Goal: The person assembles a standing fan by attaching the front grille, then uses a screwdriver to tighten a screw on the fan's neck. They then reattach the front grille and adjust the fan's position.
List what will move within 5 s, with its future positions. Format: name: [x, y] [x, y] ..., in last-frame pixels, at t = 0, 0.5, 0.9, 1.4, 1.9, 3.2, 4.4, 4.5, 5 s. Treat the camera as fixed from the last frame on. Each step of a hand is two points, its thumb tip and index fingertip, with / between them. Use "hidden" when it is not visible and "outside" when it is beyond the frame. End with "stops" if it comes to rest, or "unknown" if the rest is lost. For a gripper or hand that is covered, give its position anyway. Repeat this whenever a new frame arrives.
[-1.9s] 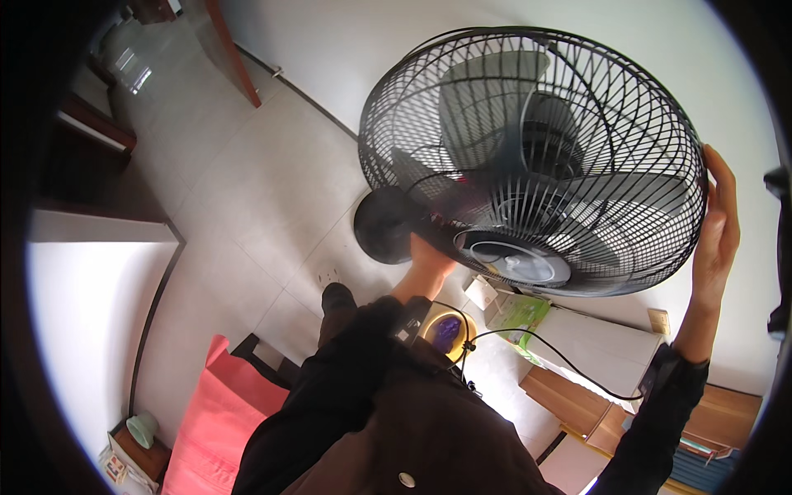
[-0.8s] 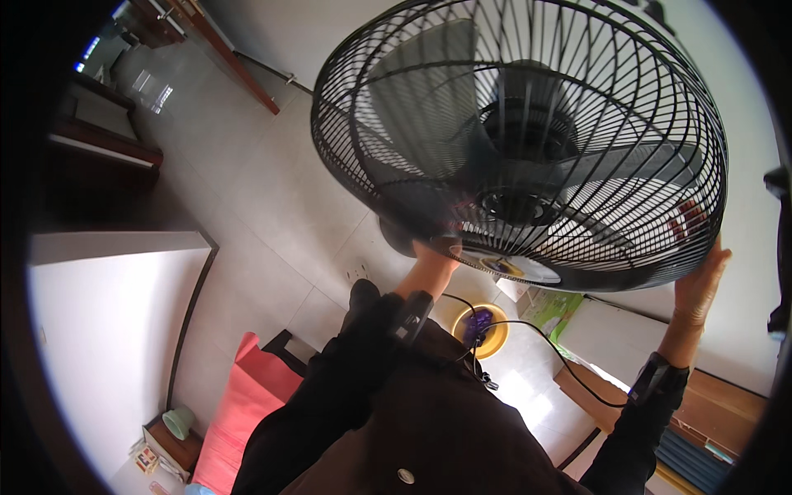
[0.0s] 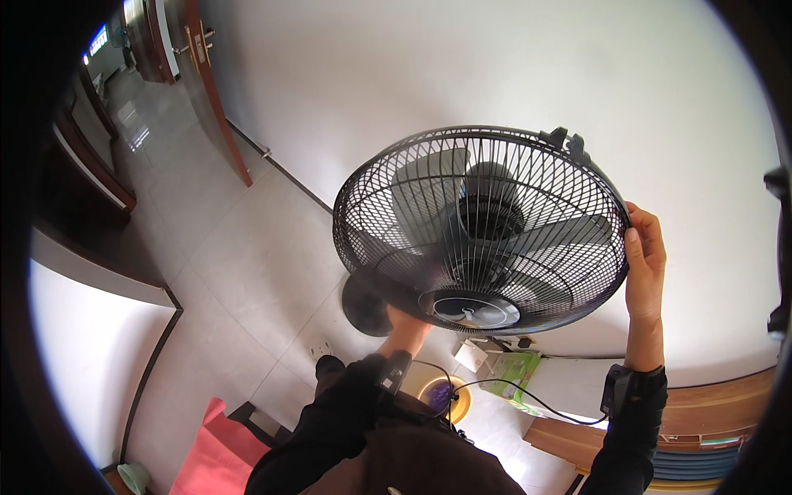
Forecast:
left hand: [398, 287]/[411, 277] [401, 284]/[414, 275] [401, 285]/[417, 276] [399, 282]/[418, 274] [403, 296]/[411, 285] [393, 286]/[415, 274] [431, 300]/[422, 290] [431, 295]/[420, 285] [432, 308]/[417, 294]
right hand: [629, 227]/[625, 214] [597, 250]/[627, 198] [601, 255]/[633, 211] [595, 257]/[634, 208] [596, 256]/[641, 204] [606, 270]/[642, 202] [637, 221]/[619, 190] [635, 214]/[615, 193] [641, 217]/[614, 199]

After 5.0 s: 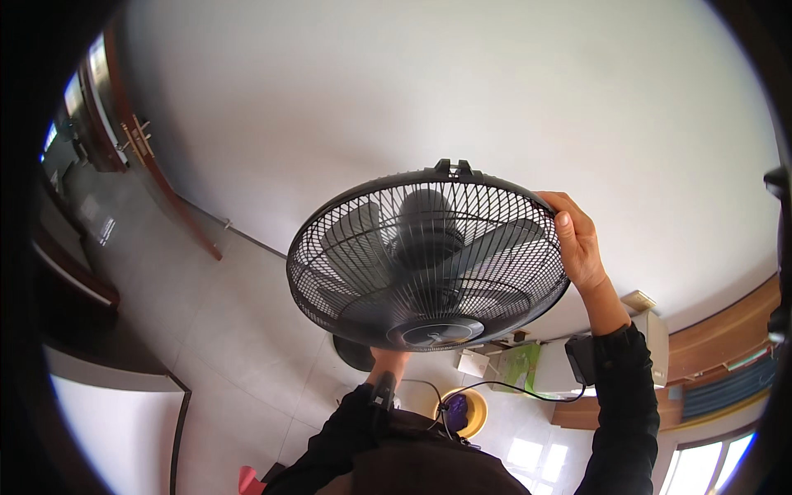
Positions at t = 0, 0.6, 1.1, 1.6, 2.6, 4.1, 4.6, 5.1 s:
left hand: [412, 334]/[396, 325] [410, 334]/[401, 329] [373, 328]/[391, 322] [372, 332]/[390, 324] [376, 330]/[388, 321] [378, 327]/[392, 324] [380, 326]/[390, 325] [391, 325]/[399, 318]
right hand: [560, 208]/[533, 197] [581, 237]/[552, 213] [582, 218]/[548, 218] [587, 223]/[553, 219] [556, 193]/[546, 214] [516, 201]/[510, 181] [514, 206]/[507, 178] [536, 205]/[513, 177]

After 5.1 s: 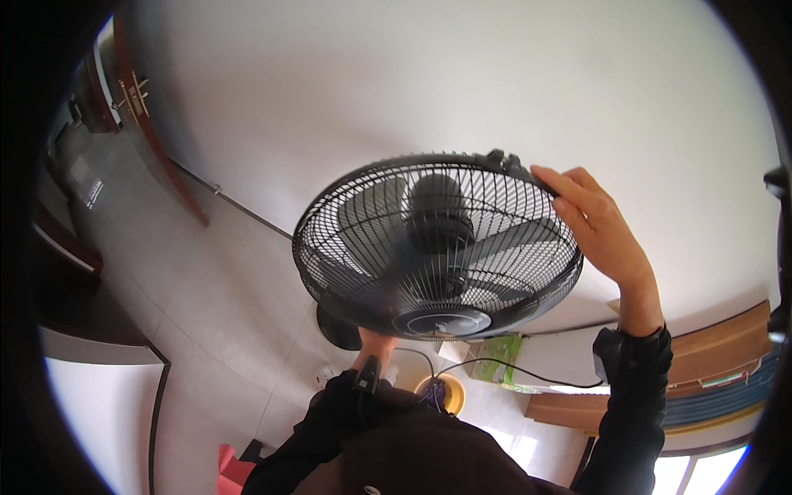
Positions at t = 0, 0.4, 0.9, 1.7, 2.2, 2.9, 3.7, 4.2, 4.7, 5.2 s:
left hand: [382, 306]/[390, 299] [367, 306]/[380, 297] [370, 302]/[382, 293] [371, 303]/[383, 298] [371, 304]/[382, 299] [367, 304]/[381, 292] [370, 298]/[385, 285] [373, 300]/[387, 286] [366, 304]/[380, 287] [364, 300]/[377, 290]
right hand: [559, 204]/[541, 172] [570, 205]/[560, 196] [567, 203]/[560, 202] [573, 209]/[568, 197] [533, 250]/[558, 188] [504, 230]/[543, 176] [518, 269]/[529, 166] [517, 265]/[522, 167] [516, 252]/[521, 162] [529, 256]/[533, 165]

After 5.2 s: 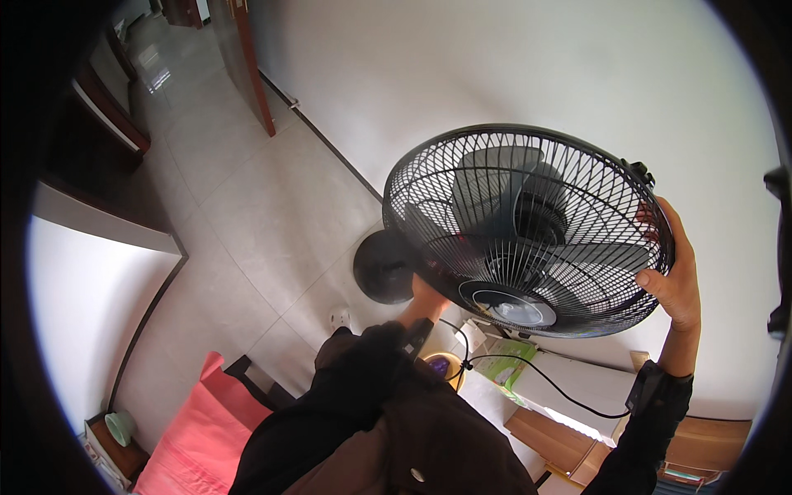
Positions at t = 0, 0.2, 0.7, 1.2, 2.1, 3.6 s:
black wire front fan grille: [522, 254] [520, 255] [514, 256] [515, 254] [521, 272] [503, 411]
thin black grille retaining ring: [528, 229] [527, 229] [515, 209] [492, 189] [474, 181] [580, 319]
left hand: [421, 259]/[437, 253] [421, 256]/[436, 249] [420, 256]/[430, 258] [418, 254]/[437, 247] [402, 248]/[415, 246] [550, 249]/[583, 229]
right hand: [634, 283]/[651, 199] [632, 288]/[652, 202] [618, 294]/[659, 217] [621, 287]/[655, 228] [613, 361]/[654, 330] [513, 459]/[545, 459]

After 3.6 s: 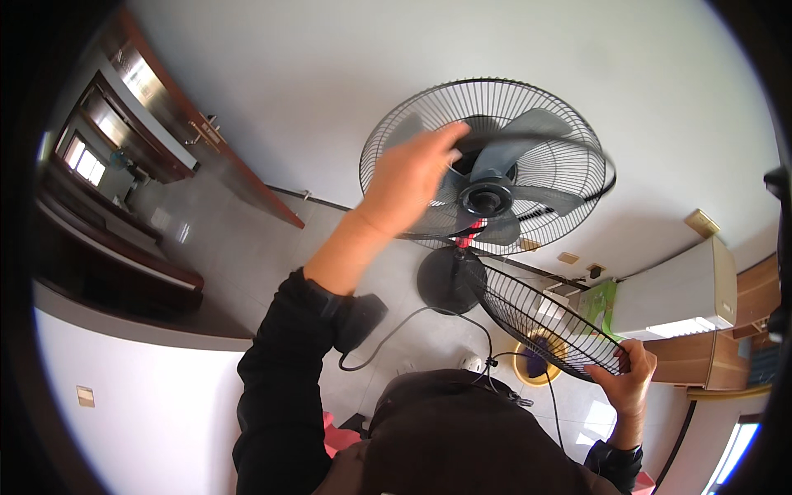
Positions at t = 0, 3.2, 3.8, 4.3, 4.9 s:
black wire front fan grille: [547, 322] [529, 218] [467, 399] stops
thin black grille retaining ring: [514, 188] [538, 196] [466, 393] [465, 400] [465, 402]
left hand: [444, 158]/[453, 131] [358, 216]/[386, 212] [413, 256]/[437, 247] [411, 257]/[436, 252] [408, 256]/[431, 259]
right hand: [586, 369]/[617, 353] [720, 367]/[736, 337] outside/[613, 493] outside outside

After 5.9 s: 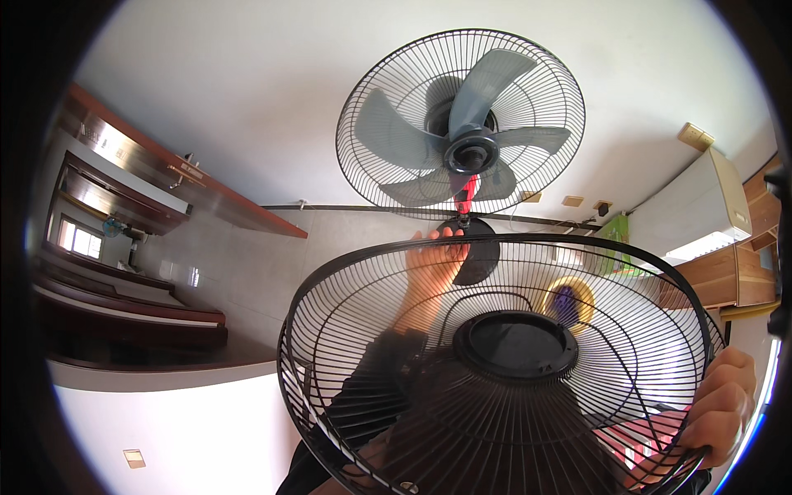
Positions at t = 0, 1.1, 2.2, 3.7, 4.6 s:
black wire front fan grille: [509, 361] [513, 285] [489, 236] [471, 163] [438, 117]
thin black grille retaining ring: [501, 361] [509, 283] [483, 238] [465, 149] [434, 109]
left hand: [416, 232]/[435, 234] [442, 252]/[452, 232] unknown
right hand: [658, 440]/[688, 431] [589, 302]/[611, 255] [584, 230]/[613, 230] [560, 156]/[563, 93] [486, 78]/[486, 41]

